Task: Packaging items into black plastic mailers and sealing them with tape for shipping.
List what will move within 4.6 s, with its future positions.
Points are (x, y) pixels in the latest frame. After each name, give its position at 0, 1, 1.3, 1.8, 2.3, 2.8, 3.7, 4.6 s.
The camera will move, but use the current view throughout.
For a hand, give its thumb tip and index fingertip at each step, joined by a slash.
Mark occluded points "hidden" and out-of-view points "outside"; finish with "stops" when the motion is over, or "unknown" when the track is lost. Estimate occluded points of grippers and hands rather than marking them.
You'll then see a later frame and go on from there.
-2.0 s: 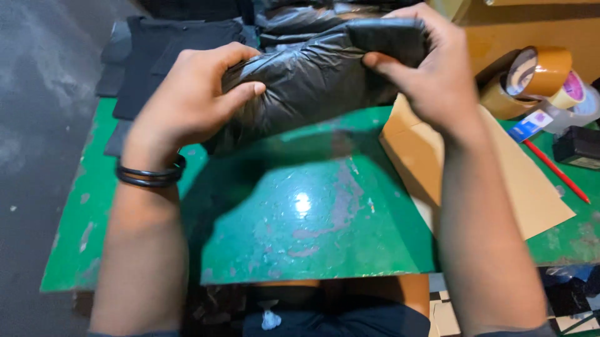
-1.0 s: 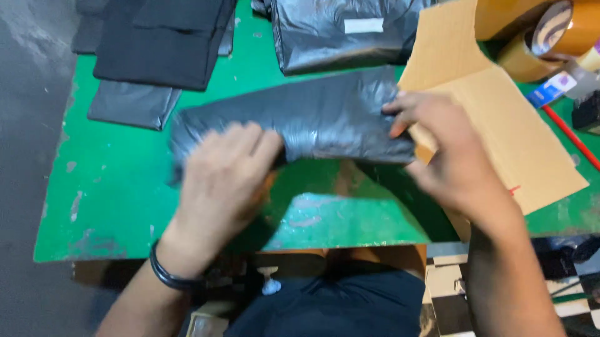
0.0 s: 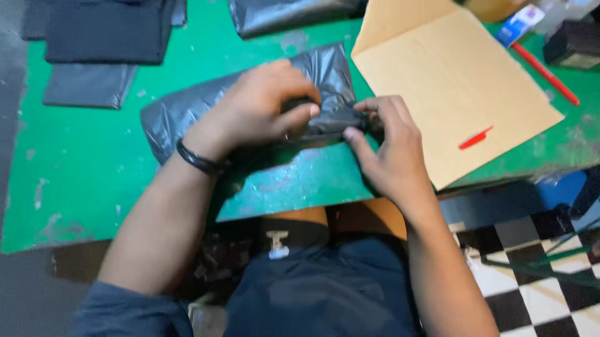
left hand: (315, 115)/(311, 108) (335, 136)/(326, 136) (333, 133)/(326, 135) (550, 177)/(554, 170) (551, 172)/(558, 163) (553, 173)/(562, 167) (554, 173)/(560, 171) (544, 171)/(546, 170)
right hand: (349, 132)/(356, 112) (355, 131)/(358, 133) outside (547, 178)/(552, 179) (544, 180)/(556, 177) (542, 179)/(550, 177) (544, 176)/(552, 177) (553, 175)/(556, 177)

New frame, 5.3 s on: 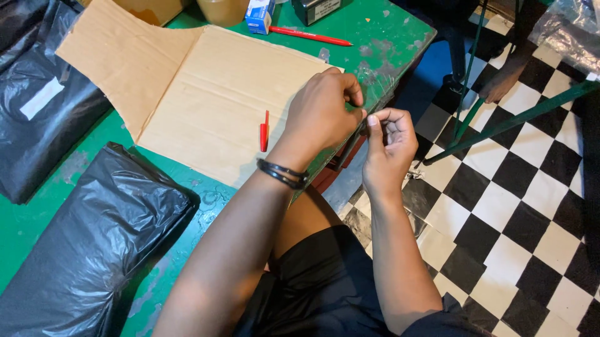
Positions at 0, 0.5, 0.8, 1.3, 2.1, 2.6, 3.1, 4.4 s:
black plastic-wrapped parcel: (89, 253) (89, 253) (89, 253) (89, 253) (91, 266) (87, 263) stops
small piece of clear tape: (367, 116) (396, 140) (384, 132) (149, 279) (136, 215) (130, 217) (132, 205) (130, 219)
left hand: (358, 111)/(356, 107) (363, 113)/(352, 101) (337, 137)/(342, 115) (8, 325)/outside (137, 251)/(145, 262) (151, 242)/(154, 247) (148, 229)/(140, 242) (143, 226)/(129, 224)
right hand: (374, 115)/(376, 117) (409, 135)/(408, 139) (394, 138)/(393, 131) (155, 285)/(155, 277) (178, 228)/(130, 219) (172, 233)/(127, 224) (159, 214)/(124, 200) (137, 220)/(122, 211)

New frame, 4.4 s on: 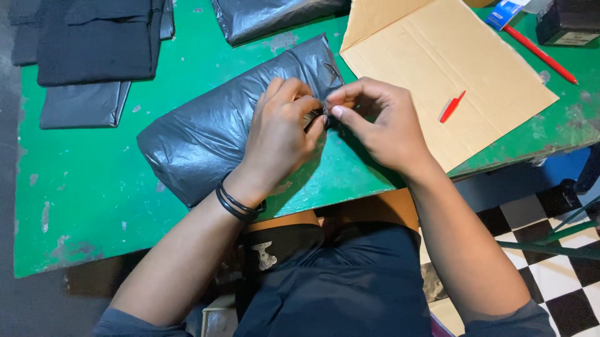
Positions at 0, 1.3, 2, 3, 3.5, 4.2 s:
left hand: (323, 120)/(318, 112) (321, 121)/(323, 107) (319, 118)/(321, 101) (321, 121)/(335, 91) (318, 119)/(332, 109) (333, 133)/(338, 100)
right hand: (333, 112)/(330, 97) (338, 106)/(338, 90) (331, 118)/(340, 71) (337, 117)/(351, 67) (342, 107)/(355, 67) (372, 89)/(372, 60)

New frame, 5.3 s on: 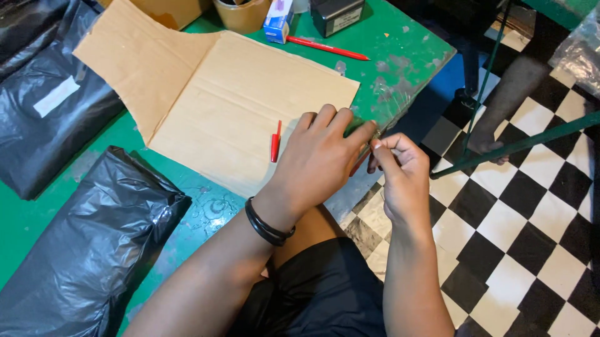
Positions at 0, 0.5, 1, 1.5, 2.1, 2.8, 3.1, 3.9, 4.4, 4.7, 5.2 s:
crinkled piece of clear tape: (378, 134) (377, 134) (372, 138) (373, 133) (369, 137) (371, 139) (371, 138) (372, 146) (367, 141) (367, 141) (373, 142)
left hand: (363, 141)/(367, 127) (364, 144)/(369, 132) (363, 145)/(368, 135) (360, 145)/(364, 137) (352, 150)/(363, 138) (352, 150)/(363, 137) (357, 150)/(360, 128) (357, 149)/(358, 130) (358, 149)/(357, 131) (357, 151)/(360, 135) (361, 142)/(361, 135)
right hand: (372, 141)/(371, 151) (378, 138)/(376, 156) (373, 136)/(373, 152) (376, 136)/(376, 151) (372, 137)/(373, 151) (379, 140)/(377, 152) (387, 133)/(380, 144) (388, 148)/(400, 125) (373, 145)/(371, 141) (375, 144)/(372, 136) (376, 156)/(384, 134)

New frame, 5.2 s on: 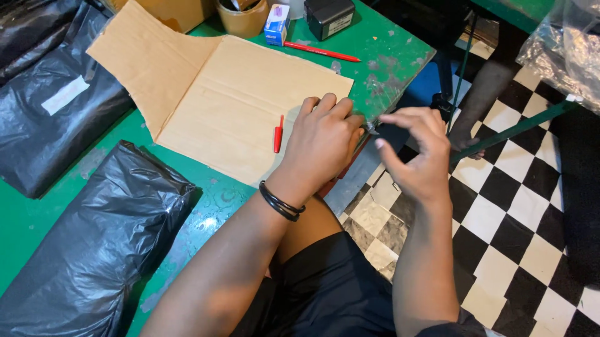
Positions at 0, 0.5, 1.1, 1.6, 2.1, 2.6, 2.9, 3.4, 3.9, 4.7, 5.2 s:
red ballpoint pen: (322, 51) (322, 51) (322, 51) (322, 51) (322, 51) (319, 49) (350, 29) (424, 98) (431, 93) (405, 139) (409, 138)
crinkled piece of clear tape: (371, 125) (367, 123) (367, 124) (368, 124) (377, 128) (375, 125) (374, 123) (374, 123) (361, 106) (356, 110) (358, 110)
left hand: (359, 129)/(359, 123) (356, 131)/(362, 125) (359, 139)/(357, 134) (358, 137)/(361, 126) (365, 129)/(370, 125) (367, 131)/(367, 142) (376, 134)/(372, 144) (374, 136)/(377, 130) (359, 103)/(358, 107) (350, 107)/(353, 108) (350, 107)/(356, 109)
right hand: (374, 139)/(381, 118) (367, 127)/(370, 126) (368, 126)/(371, 130) (374, 123)/(376, 127) (379, 132)/(379, 130) (333, 56)/(336, 44) (366, 60)/(371, 56) (393, 109)/(393, 105) (401, 95)/(403, 92) (372, 130)/(377, 130) (377, 125)/(381, 125)

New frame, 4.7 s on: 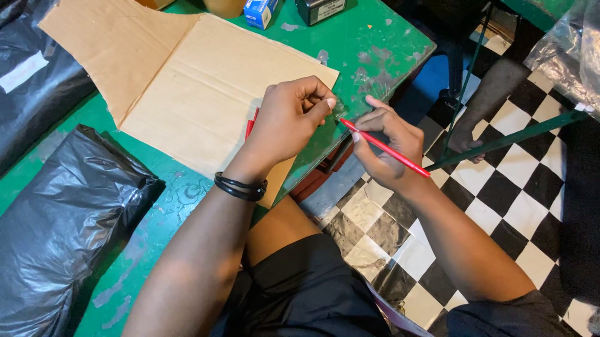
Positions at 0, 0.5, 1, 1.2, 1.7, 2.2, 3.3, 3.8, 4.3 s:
red ballpoint pen: (384, 147) (388, 146) (401, 74) (388, 77) (371, 68) (368, 73) (318, 60) (187, 144) (187, 144)
crinkled piece of clear tape: (337, 109) (339, 109) (353, 123) (349, 124) (353, 125) (351, 125) (257, 213) outside outside
left hand: (330, 105)/(333, 107) (330, 106)/(336, 109) (350, 141)/(353, 141) (348, 137)/(351, 141) (349, 137)/(353, 137) (347, 139)/(352, 138) (242, 210)/(250, 217) outside outside
right hand: (351, 132)/(357, 133) (356, 128)/(361, 128) (363, 92)/(363, 99) (352, 100)/(351, 104) (346, 98)/(352, 106) (343, 102)/(351, 110) (318, 77)/(351, 66) (61, 314)/(100, 333) outside

